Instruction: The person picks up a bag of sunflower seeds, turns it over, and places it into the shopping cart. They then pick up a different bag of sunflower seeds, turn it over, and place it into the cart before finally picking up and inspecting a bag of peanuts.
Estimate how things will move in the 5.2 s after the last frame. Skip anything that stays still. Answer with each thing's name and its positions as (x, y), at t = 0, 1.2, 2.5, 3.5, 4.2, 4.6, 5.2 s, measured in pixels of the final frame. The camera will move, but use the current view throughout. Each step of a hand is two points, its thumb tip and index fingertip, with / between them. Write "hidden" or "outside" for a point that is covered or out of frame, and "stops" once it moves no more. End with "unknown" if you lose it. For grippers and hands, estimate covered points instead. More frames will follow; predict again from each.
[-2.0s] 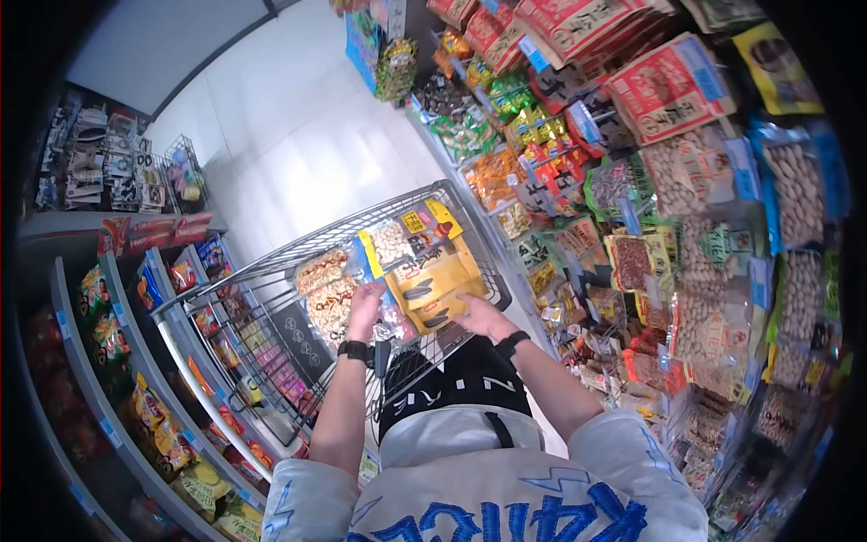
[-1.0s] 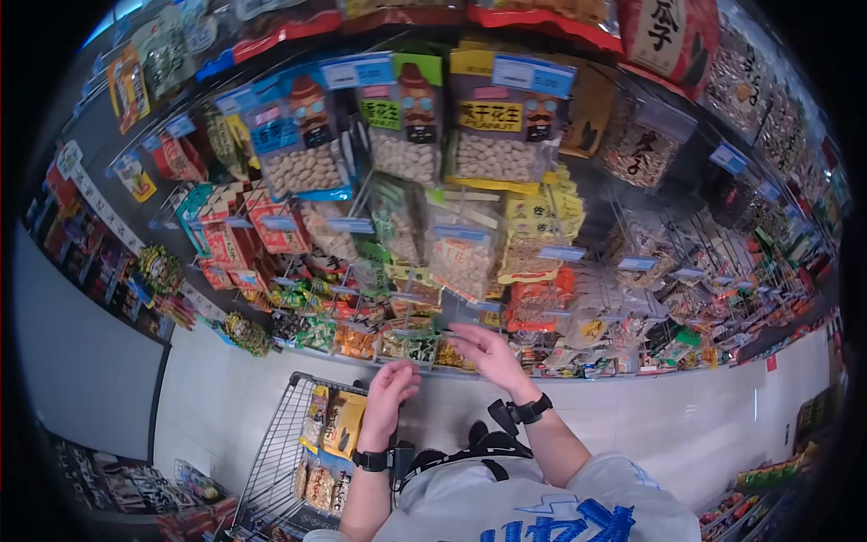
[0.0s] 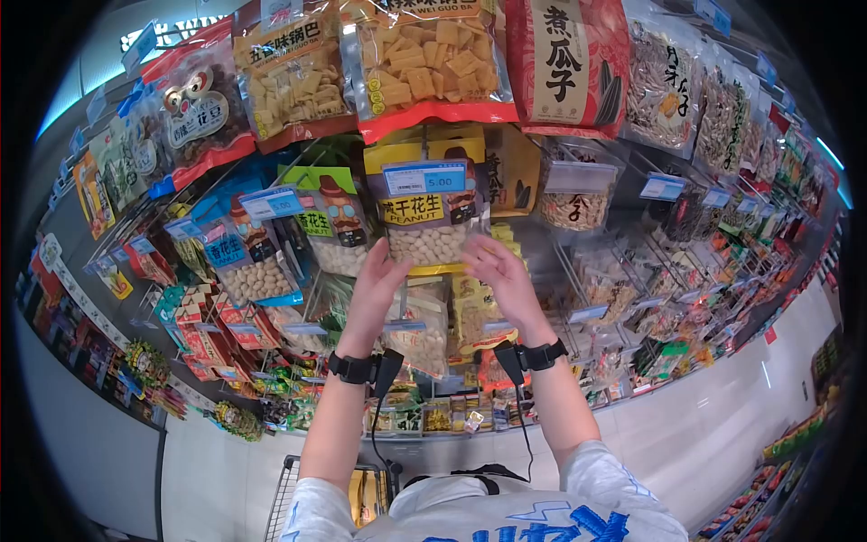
yellow and purple peanut bag: (431, 206) (424, 287) (411, 344) (415, 347) (426, 336) (406, 342) (384, 366)
left hand: (406, 262)/(386, 239) (402, 362)/(383, 308) unknown
right hand: (481, 262)/(474, 237) (488, 338)/(491, 304) (465, 412)/(490, 342) (465, 413)/(482, 347) (471, 397)/(471, 366) (450, 427)/(452, 386) (461, 410)/(453, 387)

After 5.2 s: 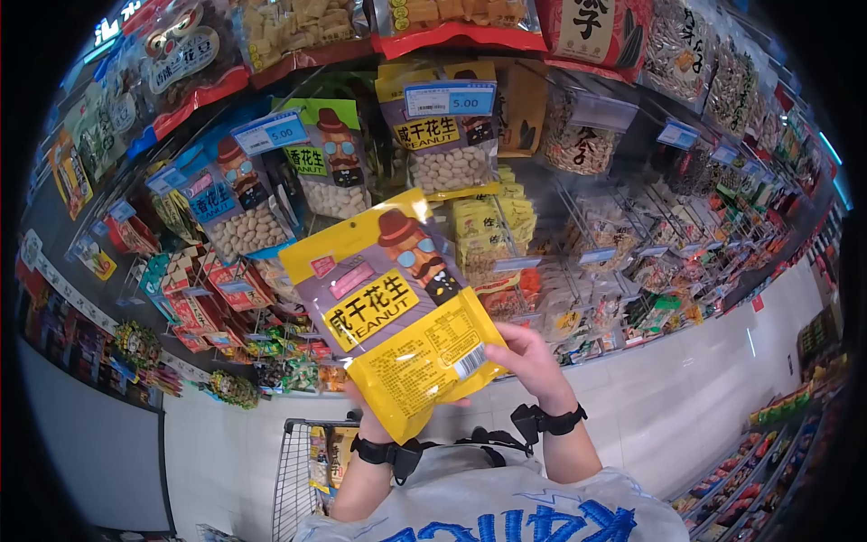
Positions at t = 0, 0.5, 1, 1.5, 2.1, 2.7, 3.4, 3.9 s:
yellow and purple peanut bag: (393, 312) (430, 285) (427, 272) (366, 287) (416, 262) (419, 255) (458, 297) (440, 319)
left hand: (342, 382)/(406, 346) (379, 340)/(398, 325) (430, 361)/(408, 330) (388, 354)/(378, 326) (419, 358)/(400, 315) (408, 352)/(393, 317) (424, 366)/(417, 331) (414, 342)/(403, 321)
right hand: (485, 354)/(473, 329) (496, 349)/(487, 328) (477, 357)/(472, 321) (455, 376)/(450, 337) (514, 320)/(499, 313) (517, 324)/(500, 320) (508, 327)/(501, 312) (484, 358)/(478, 345)

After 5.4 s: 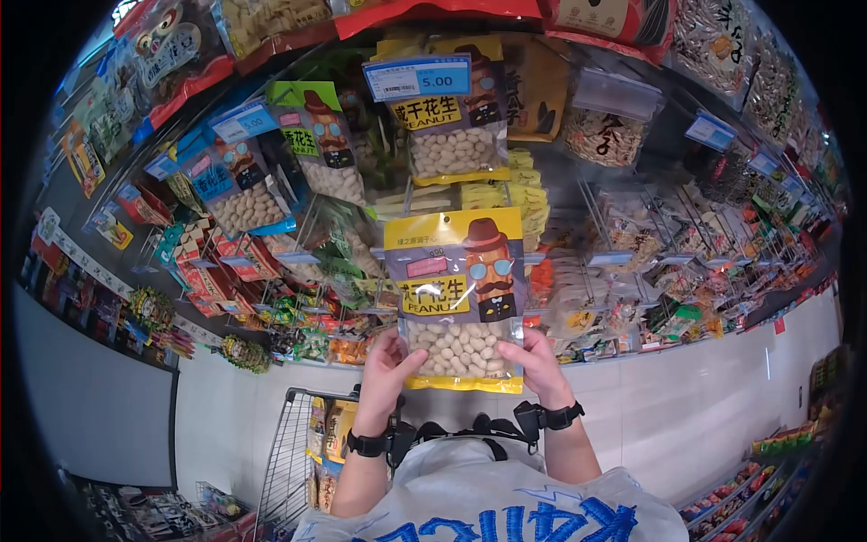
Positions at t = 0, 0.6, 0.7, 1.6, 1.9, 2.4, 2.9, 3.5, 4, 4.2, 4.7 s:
yellow and purple peanut bag: (457, 298) (393, 349) (374, 362) (262, 503) (249, 529) (260, 527) (281, 443) (287, 426) (297, 427) stops
left hand: (424, 356)/(411, 331) (387, 405)/(370, 389) (375, 418)/(357, 402) (305, 523)/(300, 502) (298, 536)/(289, 521) (290, 537)/(286, 532) (311, 475)/(310, 476) (310, 458)/(309, 464) (316, 458)/(321, 461) (315, 460)/(317, 462) (324, 465)/(328, 465)
right hand: (499, 347)/(490, 335) (444, 385)/(431, 369) (430, 394)/(417, 380) (326, 477)/(321, 466) (295, 511)/(287, 496) (280, 487)/(282, 487) (304, 433)/(308, 434) (308, 418)/(312, 419) (318, 419)/(325, 420) (315, 419)/(320, 421) (305, 428)/(318, 434)

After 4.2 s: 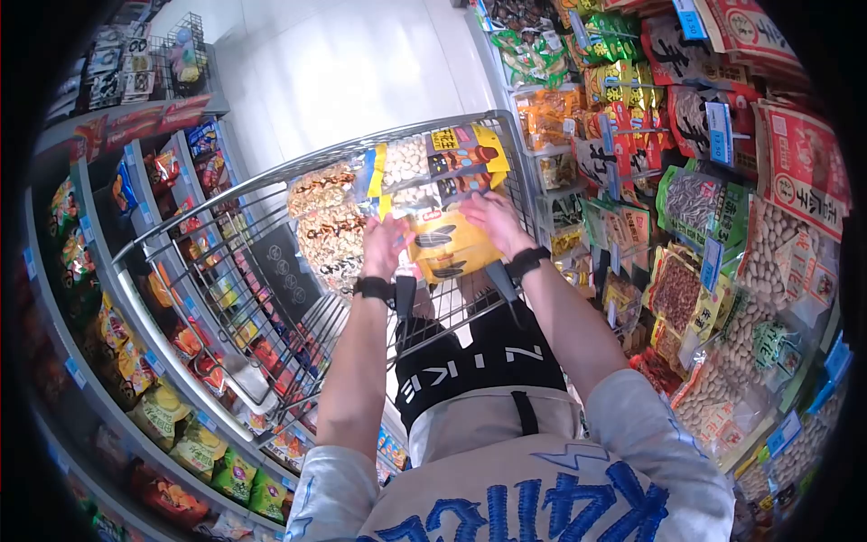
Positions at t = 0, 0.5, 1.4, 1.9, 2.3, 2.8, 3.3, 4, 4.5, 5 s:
yellow and purple peanut bag: (440, 187) (441, 185) (438, 161) (384, 14) stops
metal shopping cart: (325, 264) (325, 264) (325, 264) (325, 264) (318, 266) (311, 267) (298, 219) (263, 122) (217, 73) (238, 50)
left hand: (391, 214)/(388, 215) (396, 242)/(398, 241) (397, 233)/(396, 233) (390, 294)/(383, 283) (352, 398)/(336, 376) (346, 393)/(329, 377) (328, 359)/(310, 338) (284, 259)/(272, 238) (292, 165)/(279, 145) (304, 152)/(294, 117)
right hand: (475, 193)/(471, 195) (464, 212)/(458, 224) (494, 166)/(482, 171) (494, 229)/(488, 235) (476, 342)/(484, 321) (459, 357)/(479, 317) (454, 304)/(474, 274) (423, 214)/(463, 175) (513, 287)/(535, 280) (564, 351)/(578, 333)

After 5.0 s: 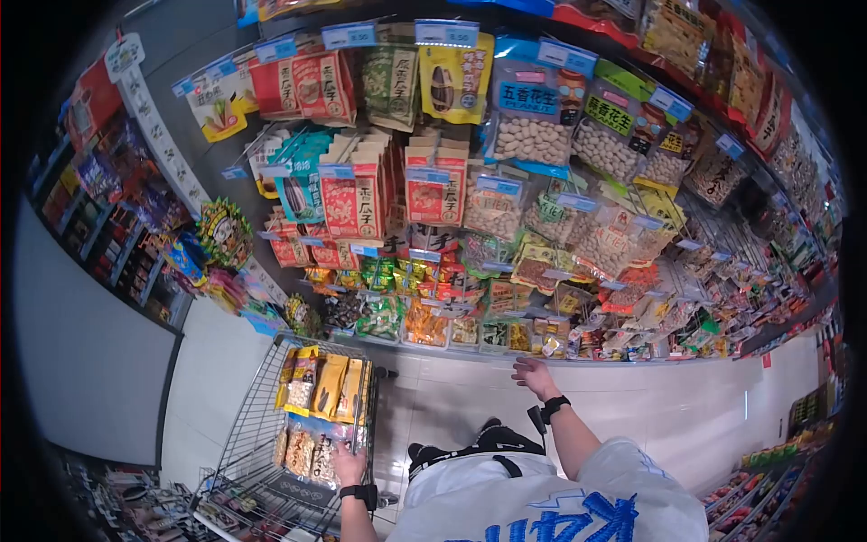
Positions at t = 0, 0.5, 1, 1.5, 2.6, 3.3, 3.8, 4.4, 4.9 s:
green and gray peanut bag: (616, 129) (616, 129) (616, 129) (616, 129) (616, 129) (605, 130) (616, 142) (633, 164) (619, 213)
metal shopping cart: (295, 440) (367, 401) stops
left hand: (363, 450)/(344, 444) (492, 355)/(478, 344) (590, 305)/(580, 291) (573, 284)/(569, 273) (616, 236)/(610, 219) (620, 203)/(611, 192) (609, 198)/(582, 169) (633, 213)/(622, 198) (617, 250)/(607, 235)
right hand: (518, 371)/(517, 359) (576, 322)/(570, 306) (615, 287)/(608, 270) (585, 273)/(578, 259) (639, 224)/(632, 211) (637, 167)/(629, 168) (665, 173)/(656, 168) (683, 202)/(675, 193) (644, 262)/(636, 242)

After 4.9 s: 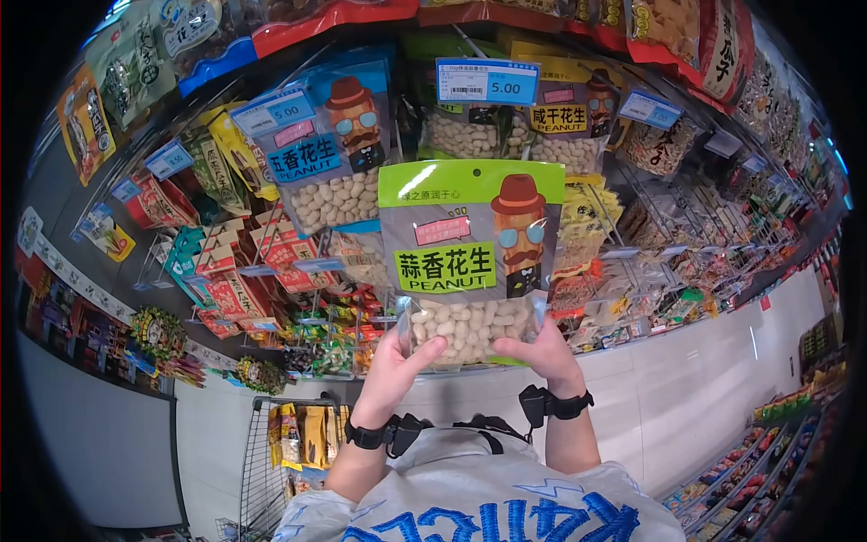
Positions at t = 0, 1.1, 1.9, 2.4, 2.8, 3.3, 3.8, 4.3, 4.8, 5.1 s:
green and gray peanut bag: (469, 266) (480, 268) (446, 285) (476, 276) (492, 259) (498, 292) (470, 256) (465, 264) (463, 291) (467, 368)
left hand: (442, 342)/(440, 313) (432, 356)/(416, 315) (434, 366)/(424, 333) (433, 351)/(409, 319) (448, 359)/(420, 320) (484, 394)/(459, 330) (392, 355)/(394, 326) (436, 344)/(422, 321) (437, 340)/(420, 328) (417, 343)/(408, 332)
right hand: (495, 345)/(492, 309) (527, 344)/(490, 322) (496, 333)/(510, 301) (519, 339)/(510, 319) (531, 338)/(517, 316) (489, 341)/(478, 304) (514, 316)/(523, 273) (522, 316)/(523, 285) (519, 322)/(521, 299) (509, 335)/(512, 314)

